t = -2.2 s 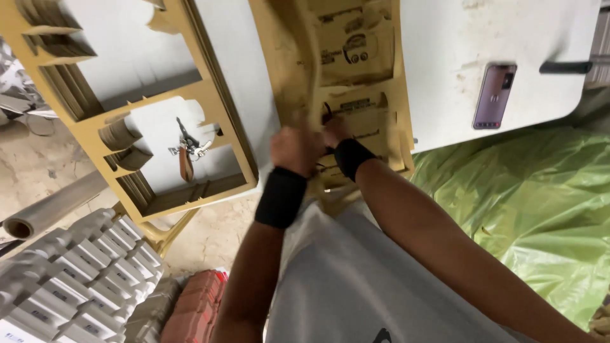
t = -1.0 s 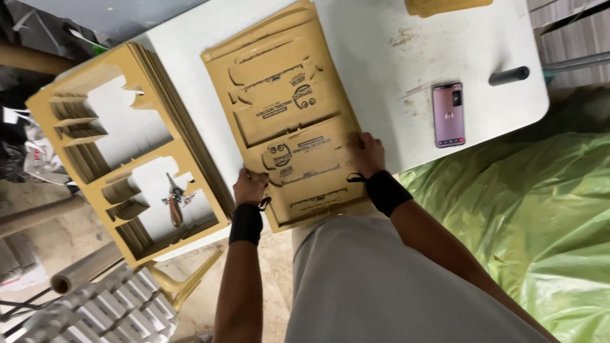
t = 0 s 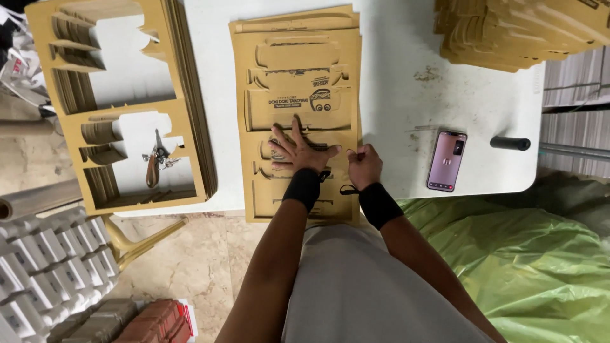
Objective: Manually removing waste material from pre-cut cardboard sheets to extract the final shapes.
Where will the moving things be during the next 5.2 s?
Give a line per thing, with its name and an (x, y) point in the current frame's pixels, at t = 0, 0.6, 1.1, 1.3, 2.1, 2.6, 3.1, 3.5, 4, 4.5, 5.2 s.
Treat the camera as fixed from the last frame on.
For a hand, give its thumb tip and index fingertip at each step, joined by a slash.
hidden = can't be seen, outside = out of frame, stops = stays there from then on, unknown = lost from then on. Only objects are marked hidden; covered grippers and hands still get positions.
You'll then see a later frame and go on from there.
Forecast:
left hand: (341, 147)/(291, 116) (341, 148)/(289, 116) (342, 148)/(290, 115) (345, 161)/(298, 122) (345, 158)/(289, 130) (350, 156)/(290, 131) (347, 157)/(288, 132) (348, 156)/(288, 132) (348, 157)/(288, 131) (344, 161)/(290, 129) (332, 185)/(313, 134)
right hand: (352, 150)/(358, 154) (346, 147)/(354, 151) (354, 167)/(363, 164) (354, 169)/(359, 165) (348, 171)/(357, 158) (346, 172)/(354, 159) (343, 168)/(352, 160) (345, 166)/(351, 162) (348, 170)/(351, 162) (344, 174)/(354, 167) (346, 178)/(350, 178)

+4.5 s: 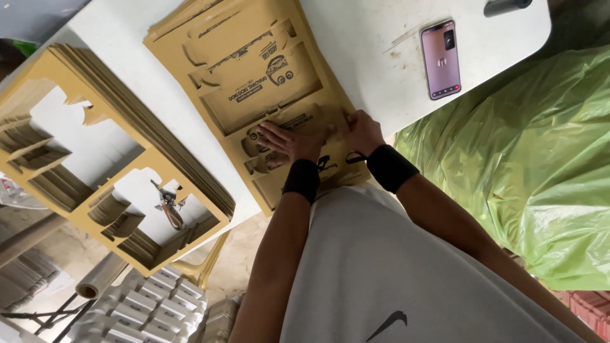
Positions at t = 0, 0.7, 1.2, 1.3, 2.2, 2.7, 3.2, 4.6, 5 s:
brown cardboard waste frame: (265, 110) (268, 112) (266, 110) (266, 113) (270, 109) (271, 110) (276, 113) (282, 109) (278, 104)
left hand: (332, 125)/(264, 122) (333, 152)/(289, 114) (339, 146)/(289, 115) (335, 146)/(289, 113) (334, 133)/(273, 117) (337, 125)/(272, 122) (335, 125)/(271, 122) (329, 130)/(269, 121) (327, 133)/(271, 126)
right hand: (340, 134)/(347, 119) (343, 134)/(348, 130) (341, 128)/(343, 141) (344, 137)/(348, 141) (344, 128)/(344, 141) (348, 130)/(346, 143) (347, 124)/(355, 137) (347, 132)/(352, 142) (337, 135)/(344, 145)

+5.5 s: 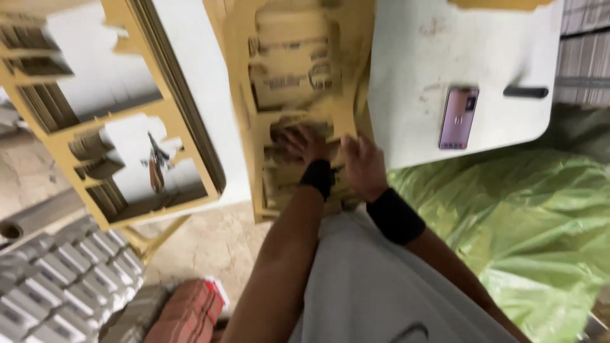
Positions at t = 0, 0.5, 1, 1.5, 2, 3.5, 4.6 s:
left hand: (339, 139)/(292, 118) (322, 130)/(301, 122) (270, 123)/(259, 102) (269, 121)/(251, 106) (266, 116)/(254, 108) (262, 122)/(261, 106) (265, 124)/(258, 107)
right hand: (345, 139)/(350, 149) (343, 133)/(354, 146) (353, 128)/(352, 143) (351, 130)/(351, 146) (352, 130)/(351, 146) (357, 139)/(351, 148) (358, 146)/(373, 133)

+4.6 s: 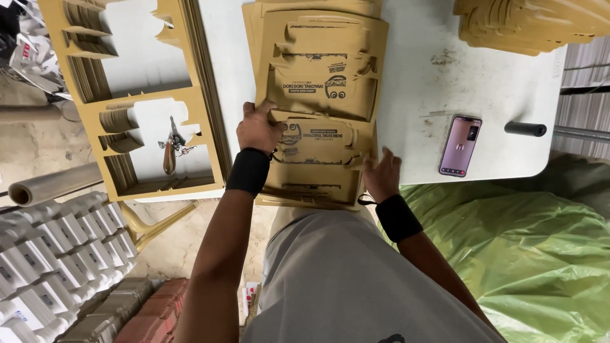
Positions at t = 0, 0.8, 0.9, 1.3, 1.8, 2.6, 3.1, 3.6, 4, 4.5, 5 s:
brown cardboard waste frame: (319, 116) (341, 92) (355, 83) (358, 138) (191, 161) outside (148, 97) (158, 96) (139, 95) stops
left hand: (280, 126)/(276, 110) (297, 100)/(294, 77) (301, 91)/(297, 64) (288, 159)/(276, 131) (118, 197)/(85, 171) outside (107, 116)/(99, 101) (118, 117)/(115, 104) (92, 121)/(52, 74) (138, 185)/(135, 169) (276, 190)/(263, 169)
right hand: (363, 160)/(378, 151) (386, 115)/(398, 95) (402, 103)/(415, 85) (424, 145)/(439, 127) (280, 161)/(275, 139) (79, 120)/(64, 89) (190, 106)/(194, 87) (192, 104)/(201, 88) (166, 113)/(176, 79) (252, 202)/(253, 189) (351, 182)/(359, 175)

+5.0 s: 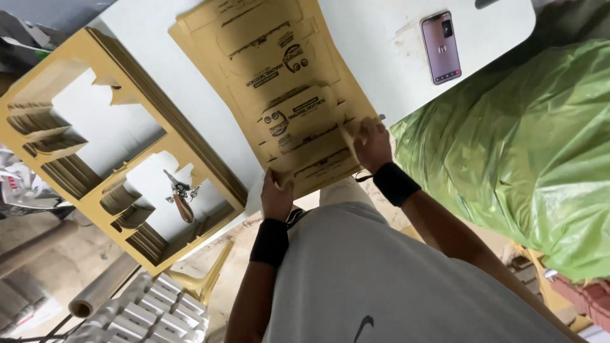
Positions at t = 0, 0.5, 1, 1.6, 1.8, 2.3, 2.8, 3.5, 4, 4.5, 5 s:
printed cardboard box blanks: (310, 140) (310, 141) (312, 137) (315, 135) (321, 131) (347, 105) (336, 150) (363, 238) (433, 286) (442, 135) outside
left hand: (291, 183)/(270, 172) (288, 162)/(269, 167) (290, 168)/(284, 164) (283, 162)/(277, 159) (279, 157)/(277, 157) (283, 159)/(271, 152) (298, 189)/(258, 165) (355, 296)/(342, 290) (388, 338)/(414, 324) (437, 100)/(454, 62) (381, 125)/(369, 105)
right hand: (355, 140)/(359, 129) (350, 134)/(357, 128) (352, 124)/(355, 118) (341, 134)/(359, 114) (351, 129)/(355, 115) (389, 110)/(394, 91) (380, 147)/(378, 124) (400, 219)/(394, 198) (457, 248)/(433, 204) (488, 147)/(475, 141) outside

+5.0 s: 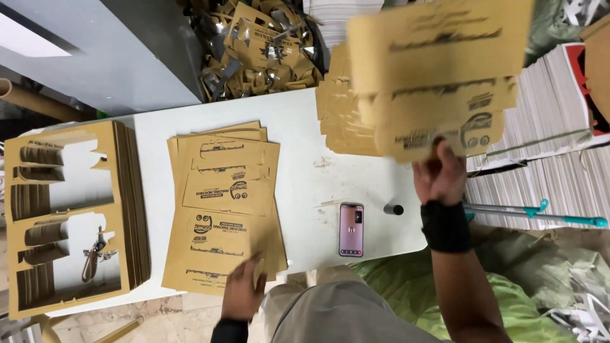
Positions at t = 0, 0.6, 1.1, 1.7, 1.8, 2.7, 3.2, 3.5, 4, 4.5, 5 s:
printed cardboard box blanks: (438, 76) (404, 81) (374, 100) hidden hidden hidden hidden hidden hidden hidden hidden
pre-cut printed cardboard sheets: (224, 212) (224, 212) (224, 212) (225, 211) (223, 211) (220, 216) (221, 215) (226, 215) (235, 216) (227, 214) (210, 213)
left hand: (263, 273)/(261, 252) (248, 339)/(242, 326) (214, 315)/(213, 309) (240, 273)/(243, 249) (239, 275)/(243, 253) (238, 275)/(246, 252) (239, 275)/(245, 254) (239, 274)/(243, 256) (194, 248)/(186, 240) (188, 252)/(186, 253) (164, 250)/(162, 253)
right hand: (439, 147)/(444, 132) (403, 109)/(394, 124) (358, 193)/(360, 201) (264, 274)/(279, 267) (265, 273)/(279, 266) (260, 259)/(266, 265) (251, 242)/(269, 242) (259, 239)/(275, 241) (264, 243)/(274, 242) (200, 253)/(218, 249) (217, 245)/(222, 245)

